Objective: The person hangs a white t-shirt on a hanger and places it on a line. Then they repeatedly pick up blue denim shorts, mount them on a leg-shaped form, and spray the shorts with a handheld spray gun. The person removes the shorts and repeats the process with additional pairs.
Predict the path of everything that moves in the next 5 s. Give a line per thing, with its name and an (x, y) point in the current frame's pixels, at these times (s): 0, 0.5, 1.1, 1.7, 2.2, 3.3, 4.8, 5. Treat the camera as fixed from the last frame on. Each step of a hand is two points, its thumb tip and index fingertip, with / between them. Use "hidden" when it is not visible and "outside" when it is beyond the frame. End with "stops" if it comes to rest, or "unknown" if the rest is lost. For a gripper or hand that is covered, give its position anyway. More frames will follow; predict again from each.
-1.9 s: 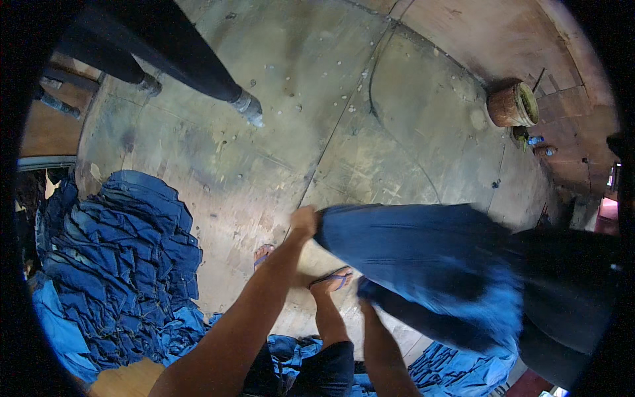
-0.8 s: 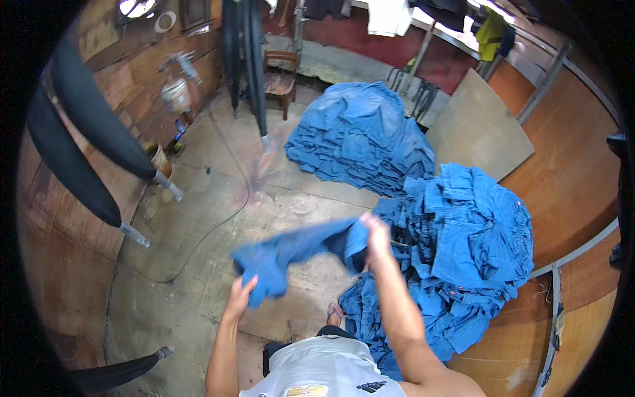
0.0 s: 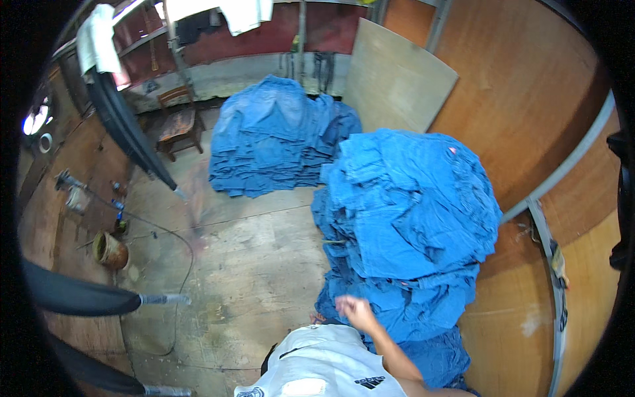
blue denim shorts: (417, 200) (417, 200) (421, 202) (367, 234) (218, 330) (225, 322) (166, 326) (149, 322)
left hand: (254, 381)/(252, 385) (260, 287)/(261, 284) (262, 320)/(264, 320) (232, 315)/(241, 310) (229, 354)/(226, 349) (242, 359)/(245, 360) (133, 364)/(138, 367) (114, 357)/(121, 360)
right hand: (344, 305)/(337, 303) (469, 216)/(491, 210) (492, 216)/(502, 209) (300, 305)/(274, 293) (210, 336)/(203, 300) (210, 315)/(212, 311) (135, 283)/(139, 282) (117, 280)/(122, 278)

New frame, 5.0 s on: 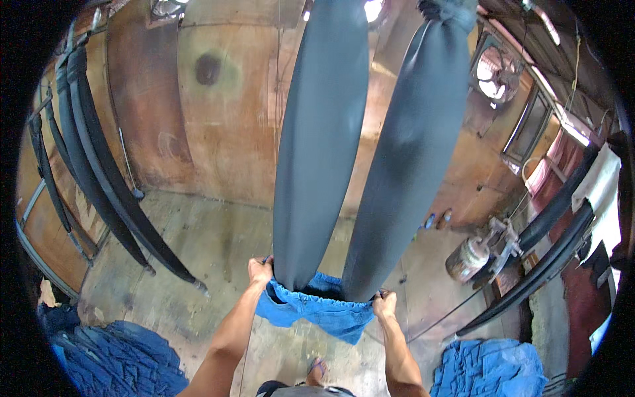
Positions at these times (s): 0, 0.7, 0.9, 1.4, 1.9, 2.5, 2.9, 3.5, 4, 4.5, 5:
blue denim shorts: (317, 308) (339, 157) (345, 156) (352, 140) (359, 138) (356, 122) (341, 145) (356, 165) (346, 156) (326, 150) (317, 158)
black inflatable leg form: (367, 149) (367, 149) (367, 149) (367, 149) (367, 149) (381, 52) (361, 76) (382, 96) (368, 116) (339, 99) (332, 94)
left hand: (272, 257)/(269, 264) (295, 62)/(282, 55) (302, 51)/(286, 51) outside/(274, 31) (312, 10)/(294, 35) unknown
right hand: (373, 291)/(375, 298) (449, 95)/(444, 107) (457, 91)/(451, 115) (478, 49)/(460, 75) unknown

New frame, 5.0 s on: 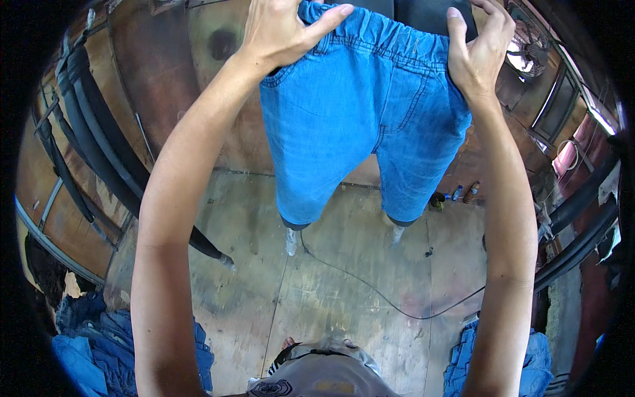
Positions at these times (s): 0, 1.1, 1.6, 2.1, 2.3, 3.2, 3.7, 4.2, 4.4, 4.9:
blue denim shorts: (365, 114) (378, 120) (414, 149) (409, 159) (396, 153) (419, 129) (418, 132) (415, 143) (413, 138) (406, 153)
black inflatable leg form: (375, 55) (398, 49) (443, 63) (426, 57) (426, 64) (458, 83) (456, 75) (452, 79) (454, 79) (444, 101)
metal spray gun with canister: (536, 179) (536, 179) (536, 179) (536, 179) (536, 179) (518, 216) (504, 210) (498, 220) (514, 241) (465, 339)
left hand: (335, 13)/(308, 1) (340, 22)/outside (354, 16)/outside outside outside outside outside outside outside outside
right hand: (460, 15)/(474, 4) (497, 39)/(479, 32) unknown

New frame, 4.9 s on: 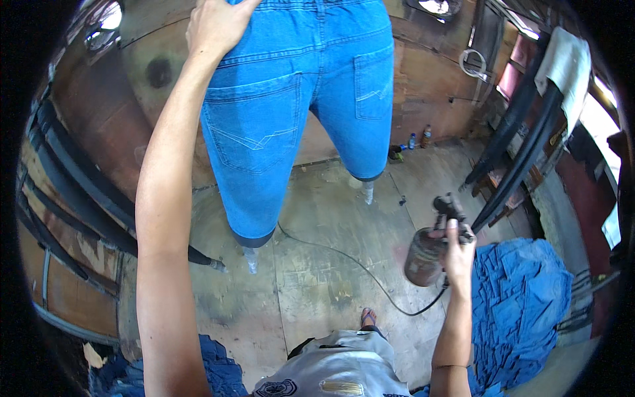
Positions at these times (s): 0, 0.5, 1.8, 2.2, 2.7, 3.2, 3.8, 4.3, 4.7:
blue denim shorts: (298, 94) (303, 94) (303, 93) (298, 105) (288, 106) (298, 105) (292, 100) (319, 128) (350, 120)
black inflatable leg form: (303, 45) (306, 37) (302, 35) (299, 42) (289, 52) (297, 45) (290, 36) (311, 41) (332, 37)
metal spray gun with canister: (435, 243) (438, 175) (411, 159) (376, 251) (362, 267) (382, 239) (403, 172) (411, 297) (407, 325)
left hand: outside outside outside outside/(226, 1) (234, 2)/(232, 7) outside/(230, 1) (238, 3)/(204, 7) outside (360, 17)/outside
right hand: (449, 219)/(451, 205) (451, 184)/(456, 152) (412, 170)/(422, 136) (372, 230)/(373, 202) (358, 250)/(349, 221) (389, 242)/(371, 203) (406, 161)/(400, 162) (407, 292)/(399, 286) (406, 315)/(403, 300)

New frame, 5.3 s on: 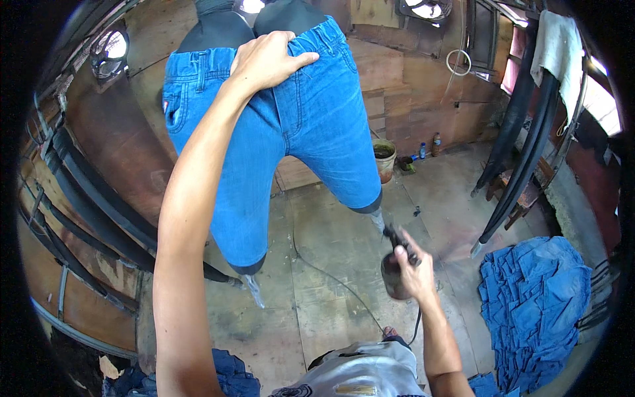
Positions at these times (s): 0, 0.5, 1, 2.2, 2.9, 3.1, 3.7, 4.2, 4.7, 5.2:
blue denim shorts: (280, 134) (264, 145) (283, 132) (293, 135) (303, 146) (304, 154) (290, 118) (299, 137) (278, 111) (297, 112)
black inflatable leg form: (263, 65) (245, 75) (266, 71) (287, 82) (298, 93) (298, 102) (279, 52) (269, 56) (236, 48) (274, 44)
metal spray gun with canister: (399, 265) (398, 207) (432, 172) (347, 295) (339, 305) (320, 275) (366, 324) (431, 278) (445, 260) (463, 213)
left hand: (315, 57)/(288, 38) (320, 56)/(291, 42) (315, 56)/(282, 42) (257, 28)/(206, 27) (280, 20)/(222, 20) (280, 21)/(223, 20) (227, 46)/(203, 32) outside outside outside
right hand: (396, 249)/(402, 231) (399, 183)/(393, 178) (456, 161)/(443, 148) (329, 271)/(337, 257) (325, 282)/(341, 265) (319, 291)/(344, 247) (360, 308)/(364, 306) (429, 266)/(427, 259) (448, 247)/(445, 241) (467, 195)/(463, 188)

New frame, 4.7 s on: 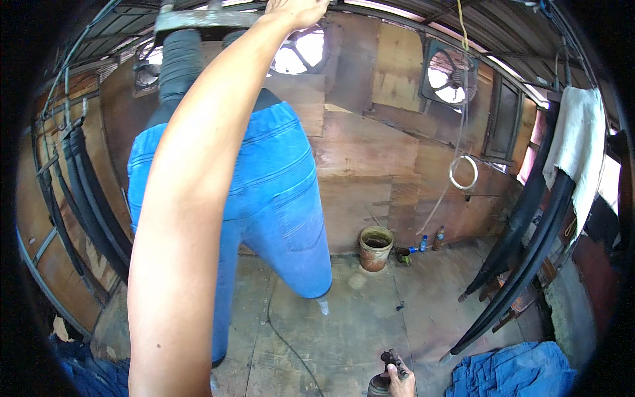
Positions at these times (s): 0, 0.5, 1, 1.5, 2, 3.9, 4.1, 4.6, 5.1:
blue denim shorts: (253, 194) (264, 202) (252, 205) (252, 205) (252, 205) (268, 198) (279, 201) (284, 208) (268, 209)
black inflatable leg form: (218, 124) (246, 132) (228, 143) stops
metal spray gun with canister: (386, 377) (414, 339) (412, 279) (402, 276) (388, 261) stops
left hand: outside (383, 41)/(363, 1) (416, 204)/(414, 216) (383, 314)/(380, 295) outside (216, 274)/(220, 284) (230, 272)/(230, 280) (245, 281)/(245, 286) (225, 279)/(225, 283)
right hand: (390, 367)/(392, 359) (419, 326)/(422, 314) (419, 237)/(409, 243) (436, 245)/(426, 235) (386, 351)/(398, 339) (361, 315)/(359, 325) (364, 327)/(359, 338) (369, 342)/(355, 352) (366, 316)/(358, 332)

